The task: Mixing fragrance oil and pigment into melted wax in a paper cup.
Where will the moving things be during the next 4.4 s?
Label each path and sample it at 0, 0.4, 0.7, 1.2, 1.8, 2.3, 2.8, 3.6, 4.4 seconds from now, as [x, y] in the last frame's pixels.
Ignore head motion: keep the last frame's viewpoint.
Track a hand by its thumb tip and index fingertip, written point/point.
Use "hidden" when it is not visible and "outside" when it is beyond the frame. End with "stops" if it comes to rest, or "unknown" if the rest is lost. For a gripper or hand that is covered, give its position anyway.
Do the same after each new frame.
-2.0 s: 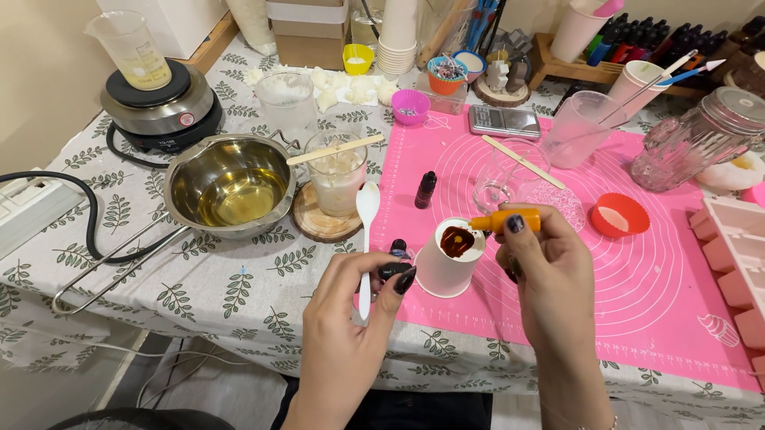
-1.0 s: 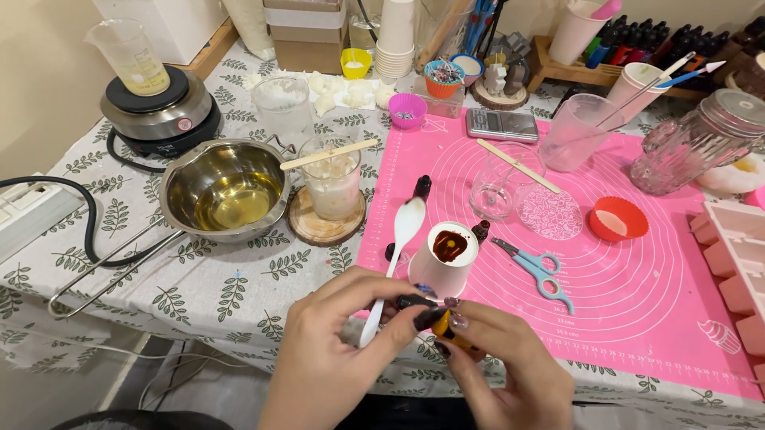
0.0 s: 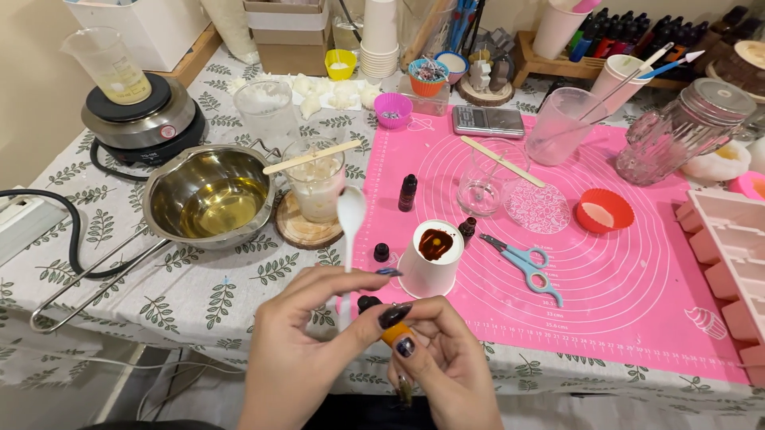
orange pigment dropper bottle: [396, 334] [396, 344] [601, 259] [606, 276] stops
black cap of the orange bottle: [374, 308] [384, 323] [617, 244] [622, 268] stops
white plastic spoon: [349, 248] [368, 259] [356, 262] [348, 264] [447, 260] [511, 248] [503, 250] [491, 265] [504, 251]
left hand: [385, 321]/[384, 285] [382, 323]/[391, 299] [361, 320]/[385, 279] [357, 313]/[372, 289] [440, 296]/[420, 284] [447, 299]/[374, 242] [459, 282]/[390, 220] [457, 285]/[395, 227] [460, 290]/[400, 233]
right hand: [404, 343]/[397, 318] [423, 341]/[396, 302] [591, 275]/[602, 251] [591, 292]/[634, 279] [437, 338]/[459, 312] [564, 268]/[549, 254] [546, 268]/[530, 259] [547, 268]/[528, 264] [566, 271]/[546, 267]

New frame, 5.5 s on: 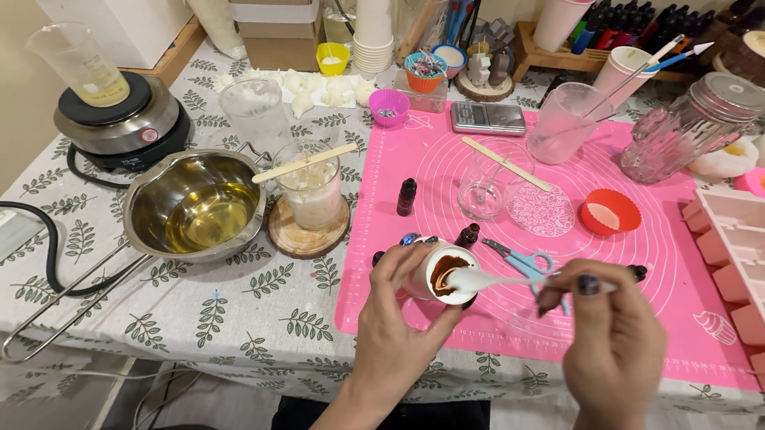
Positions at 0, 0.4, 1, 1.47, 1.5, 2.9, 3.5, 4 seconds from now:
white plastic spoon: [516, 281] [506, 276] [524, 275] [513, 277] [522, 272] [499, 260] [497, 277] [492, 275]
right hand: [580, 278]/[559, 276] [578, 281]/[558, 276] [584, 278]/[562, 274] [574, 274]/[554, 273] [580, 272]/[560, 270] [570, 265]/[550, 263] [559, 268]/[542, 266] [559, 267]/[541, 266]

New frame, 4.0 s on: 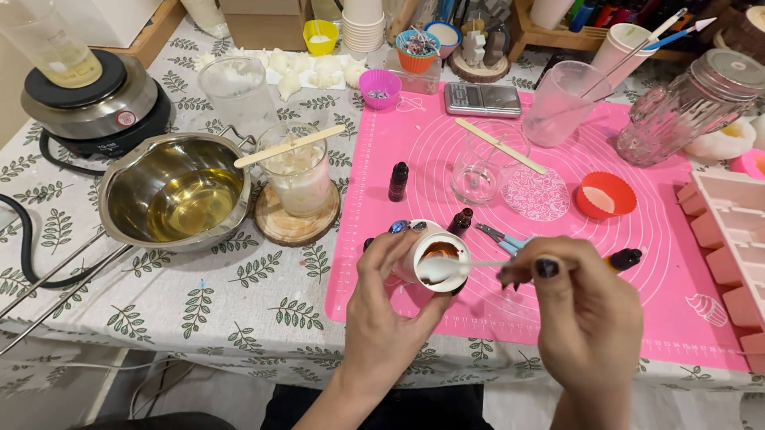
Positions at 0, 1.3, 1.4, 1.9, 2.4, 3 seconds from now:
white plastic spoon: [488, 264] [564, 262] [552, 256] [517, 262] [516, 261] [512, 266]
left hand: [451, 290]/[395, 232] [450, 290]/[392, 232] [450, 293]/[395, 234] [452, 294]/[411, 242] stops
right hand: [557, 254]/[538, 254] [660, 272]/[630, 275] [636, 266]/[606, 268] [573, 261]/[555, 266] [563, 262]/[546, 265] [567, 262]/[550, 264]

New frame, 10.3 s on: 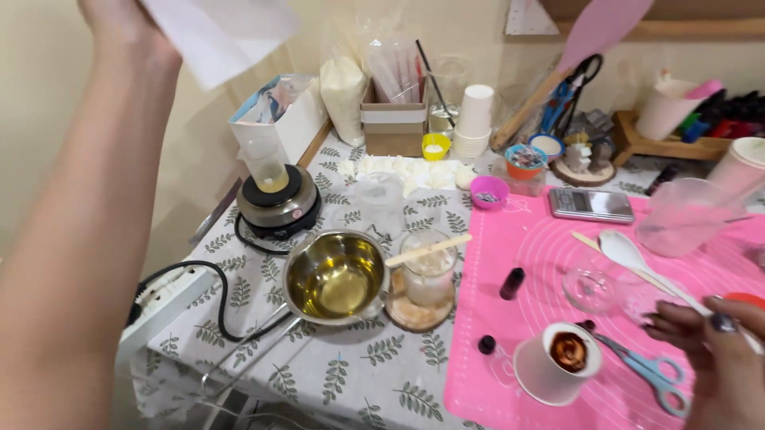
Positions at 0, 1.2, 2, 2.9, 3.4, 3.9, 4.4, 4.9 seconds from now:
white plastic spoon: [669, 288] outside outside outside outside outside outside outside
white paper tissue: [225, 33] outside outside outside outside outside outside outside
left hand: outside outside outside outside/[475, 420] outside outside/[458, 418] [433, 427]/[436, 390] outside/[439, 401]
right hand: [725, 327]/[711, 314] outside outside outside outside outside outside outside

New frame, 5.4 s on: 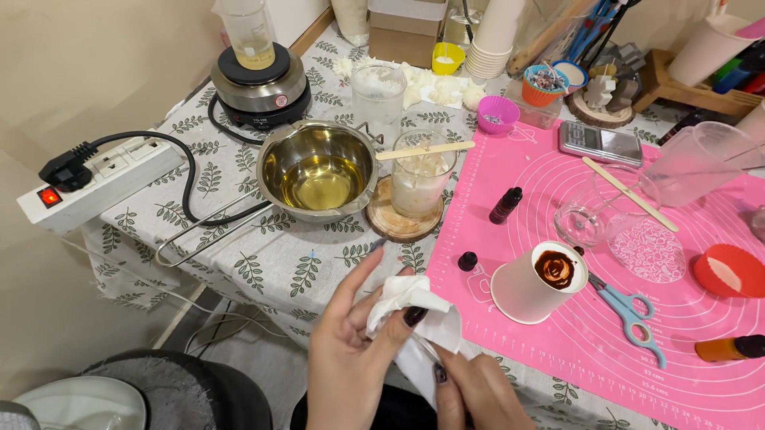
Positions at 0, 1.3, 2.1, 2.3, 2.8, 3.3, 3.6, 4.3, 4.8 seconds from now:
white plastic spoon: [424, 346] [419, 335] [421, 336] [429, 336] [423, 326] [419, 334] [410, 341] [410, 332] [403, 321]
white paper tissue: [415, 325] [400, 350] [403, 354] [404, 337] [405, 343] [408, 349] [404, 343] [418, 317] [407, 311]
left hand: [411, 313]/[403, 271] [379, 298]/[404, 294] [372, 301]/[408, 293] [363, 285]/[399, 263] [340, 294]/[398, 262] [372, 303]/[399, 267] [385, 305]/[397, 269] [373, 289]/[393, 252] [344, 287]/[383, 271]
right hand: [450, 377]/[448, 350] [445, 372]/[442, 336] [452, 370]/[447, 337] [462, 369]/[454, 339] [448, 360]/[445, 330] [443, 361]/[438, 330] [428, 357]/[426, 335] [426, 351]/[426, 335] [421, 338]/[418, 323]

